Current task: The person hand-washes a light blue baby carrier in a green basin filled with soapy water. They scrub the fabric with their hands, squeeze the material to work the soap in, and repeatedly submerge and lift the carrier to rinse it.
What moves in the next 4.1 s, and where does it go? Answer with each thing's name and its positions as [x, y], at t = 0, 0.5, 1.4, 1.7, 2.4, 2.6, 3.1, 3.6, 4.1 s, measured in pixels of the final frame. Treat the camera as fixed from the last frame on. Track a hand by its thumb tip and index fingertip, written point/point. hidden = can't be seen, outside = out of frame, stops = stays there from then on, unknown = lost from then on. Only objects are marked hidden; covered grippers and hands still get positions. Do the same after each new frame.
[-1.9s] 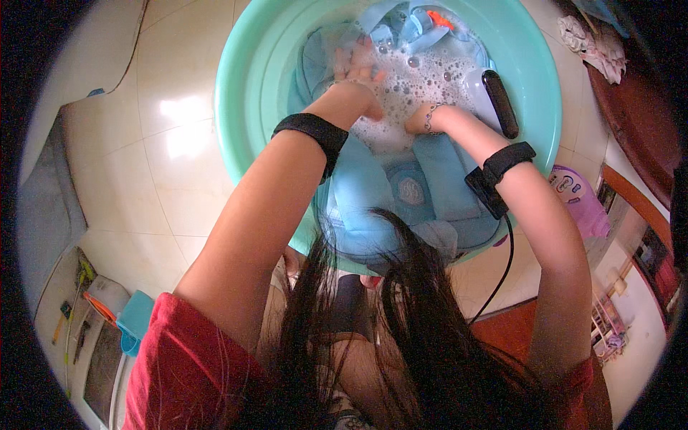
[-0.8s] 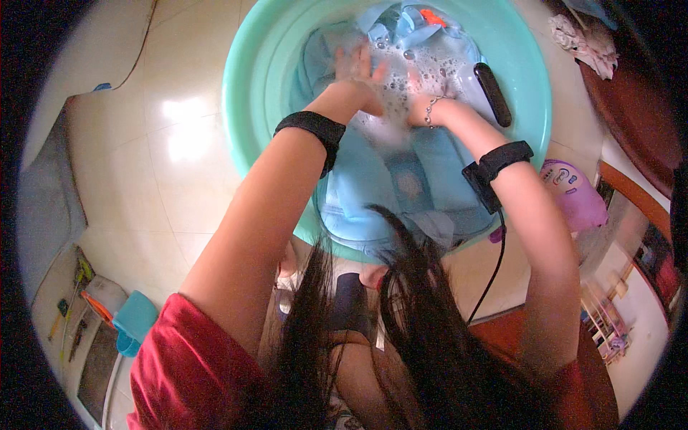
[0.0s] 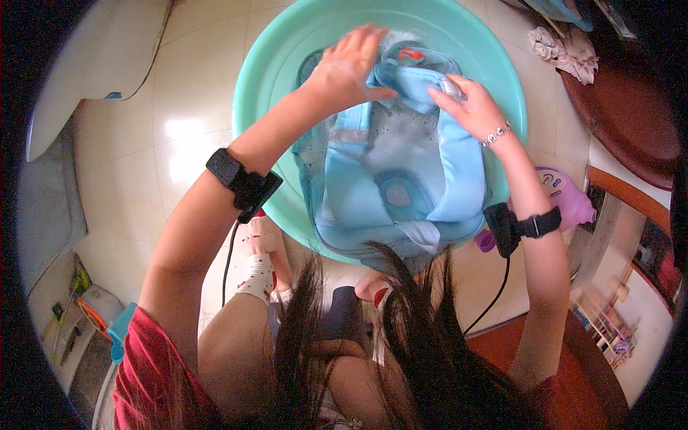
left hand: [392, 91]/[385, 32] [413, 116]/[401, 104] [434, 131]/[434, 119] [429, 111]/[423, 102] [457, 92]/[463, 84] [449, 71]/[443, 84] [424, 83]/[419, 96] [375, 123]/[352, 72] [372, 91]/[378, 70]
right hand: [431, 96]/[439, 88] [403, 76]/[409, 59] [405, 75]/[409, 71] [427, 105]/[430, 62] [395, 132]/[394, 103] [383, 134]/[382, 91] [374, 140]/[376, 115] [395, 128]/[421, 76] [397, 96]/[406, 29]

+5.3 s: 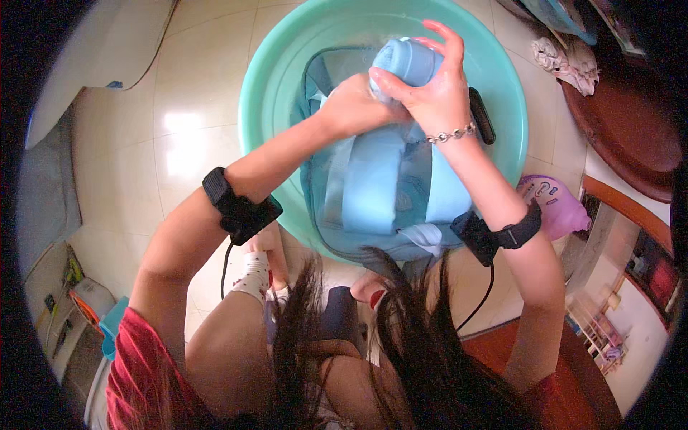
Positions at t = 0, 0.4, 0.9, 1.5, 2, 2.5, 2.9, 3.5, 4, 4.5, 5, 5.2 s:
left hand: [406, 118]/[399, 103] [420, 125]/[422, 99] [424, 128]/[424, 107] [392, 106]/[348, 78] [431, 111]/[440, 78] [450, 192]/[460, 163] [457, 154]/[462, 133] [462, 149]/[453, 141] [455, 111]/[451, 80] [474, 168]/[474, 150] [472, 177]/[465, 155] [468, 127]/[458, 136]
right hand: [380, 72]/[433, 26] [370, 77]/[392, 54] [377, 75]/[402, 71] [434, 108]/[467, 75] [466, 148]/[474, 87] [429, 138]/[453, 94] [412, 110]/[429, 95] [426, 96]/[433, 91] [452, 164]/[452, 153] [484, 172]/[491, 150] [462, 160]/[489, 122] [438, 167]/[485, 115]

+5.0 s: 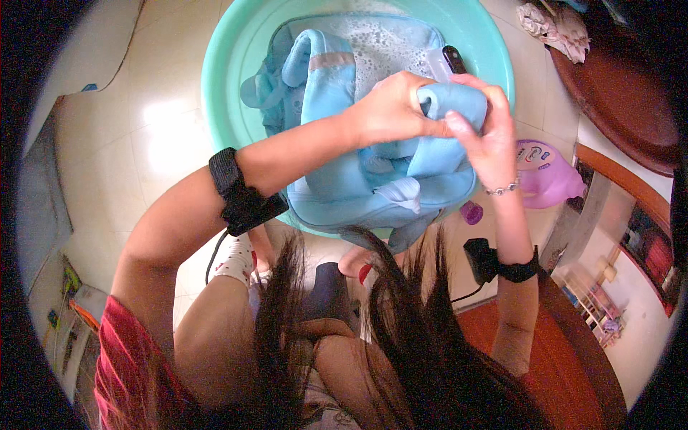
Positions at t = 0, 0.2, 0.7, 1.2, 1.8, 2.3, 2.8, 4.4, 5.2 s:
left hand: [456, 135]/[447, 114] [449, 85]/[439, 96] [437, 161]/[451, 137] [446, 164]/[459, 118] [462, 158]/[460, 114] [336, 70]/[319, 32] [315, 78]/[347, 43] [344, 65]/[383, 82] [393, 166]/[389, 118]
right hand: [444, 119]/[472, 79] [418, 127]/[466, 72] [424, 118]/[431, 96] [413, 113]/[413, 79] [428, 86]/[425, 73] [431, 64]/[433, 49] [354, 112]/[352, 97] [373, 82]/[386, 56] [340, 87]/[323, 76]

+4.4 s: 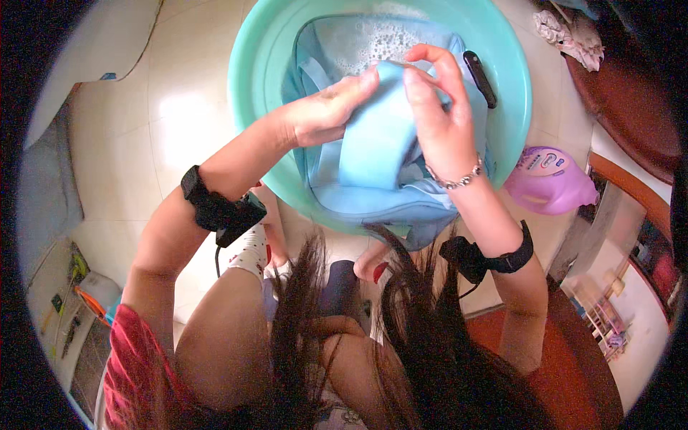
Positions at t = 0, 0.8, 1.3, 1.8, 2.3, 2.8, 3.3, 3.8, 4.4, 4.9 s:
light blue baby carrier: [387, 127] [385, 128] [380, 126] [388, 126] [384, 126] [386, 121] [396, 121] [388, 119] [382, 121] [371, 118]
left hand: [371, 62]/[405, 81] [412, 162]/[409, 117] [415, 152]/[413, 117] [417, 109]/[418, 83] [400, 98]/[400, 92] [378, 93]/[393, 56] [308, 54]/[344, 33] [321, 53]/[350, 39] [373, 133]/[383, 75] [365, 125]/[362, 62]
right hand: [397, 80]/[410, 56] [366, 83]/[349, 72] [366, 78]/[354, 53] [351, 152]/[343, 125] [348, 152]/[340, 150] [434, 91]/[463, 59] [493, 79]/[478, 62] [431, 87]/[465, 42] [403, 112]/[406, 52] [384, 113]/[380, 61]

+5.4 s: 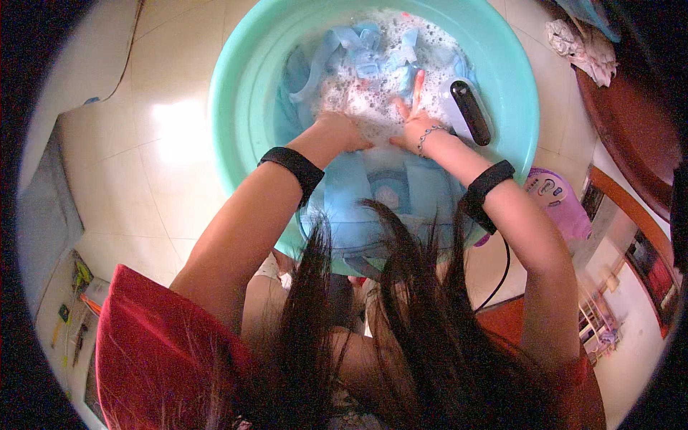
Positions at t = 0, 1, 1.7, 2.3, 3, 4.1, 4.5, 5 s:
left hand: [369, 146]/[361, 126] [390, 151]/[400, 151] [390, 150]/[398, 145] [382, 149]/[394, 145] [371, 147]/[381, 127] [373, 138]/[387, 78] [372, 157]/[374, 91] [364, 148]/[363, 123]
right hand: [393, 140]/[394, 98] [413, 141]/[414, 141] [412, 140]/[413, 140] [411, 139]/[413, 138] [404, 130]/[399, 115] [402, 142]/[393, 78] [400, 153]/[395, 90] [393, 150]/[396, 91]

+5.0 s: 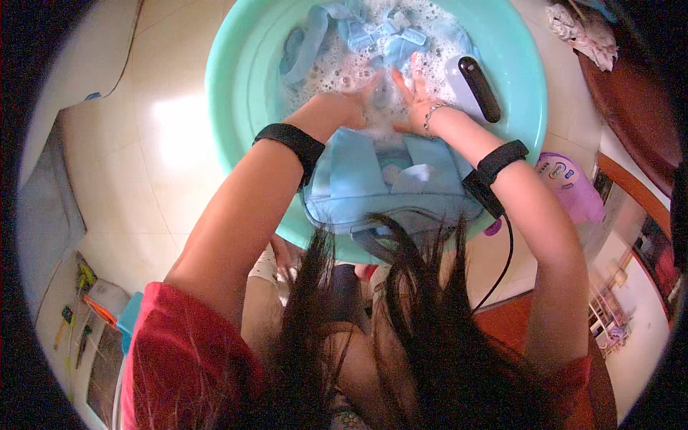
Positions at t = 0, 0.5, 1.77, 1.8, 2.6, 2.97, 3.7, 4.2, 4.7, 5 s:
light blue baby carrier: [385, 129] [391, 129] [402, 135] [402, 135] [393, 135] [391, 141] [391, 131] [396, 136] [398, 135] [399, 141]
left hand: [366, 131]/[365, 108] [392, 136]/[391, 86] [426, 55]/[416, 58] [427, 56]/[414, 58] [400, 130]/[411, 57] [395, 133]/[411, 93] [376, 84]/[346, 47] [445, 109]/[436, 69] [429, 132]/[438, 105] [470, 148]/[465, 119]
right hand: [395, 129]/[396, 71] [406, 125]/[399, 67] [413, 112]/[418, 18] [408, 118]/[410, 24] [400, 111]/[423, 65] [380, 111]/[406, 82] [455, 63]/[480, 57] [471, 92]/[483, 64] [483, 95]/[481, 74] [466, 86]/[470, 69]

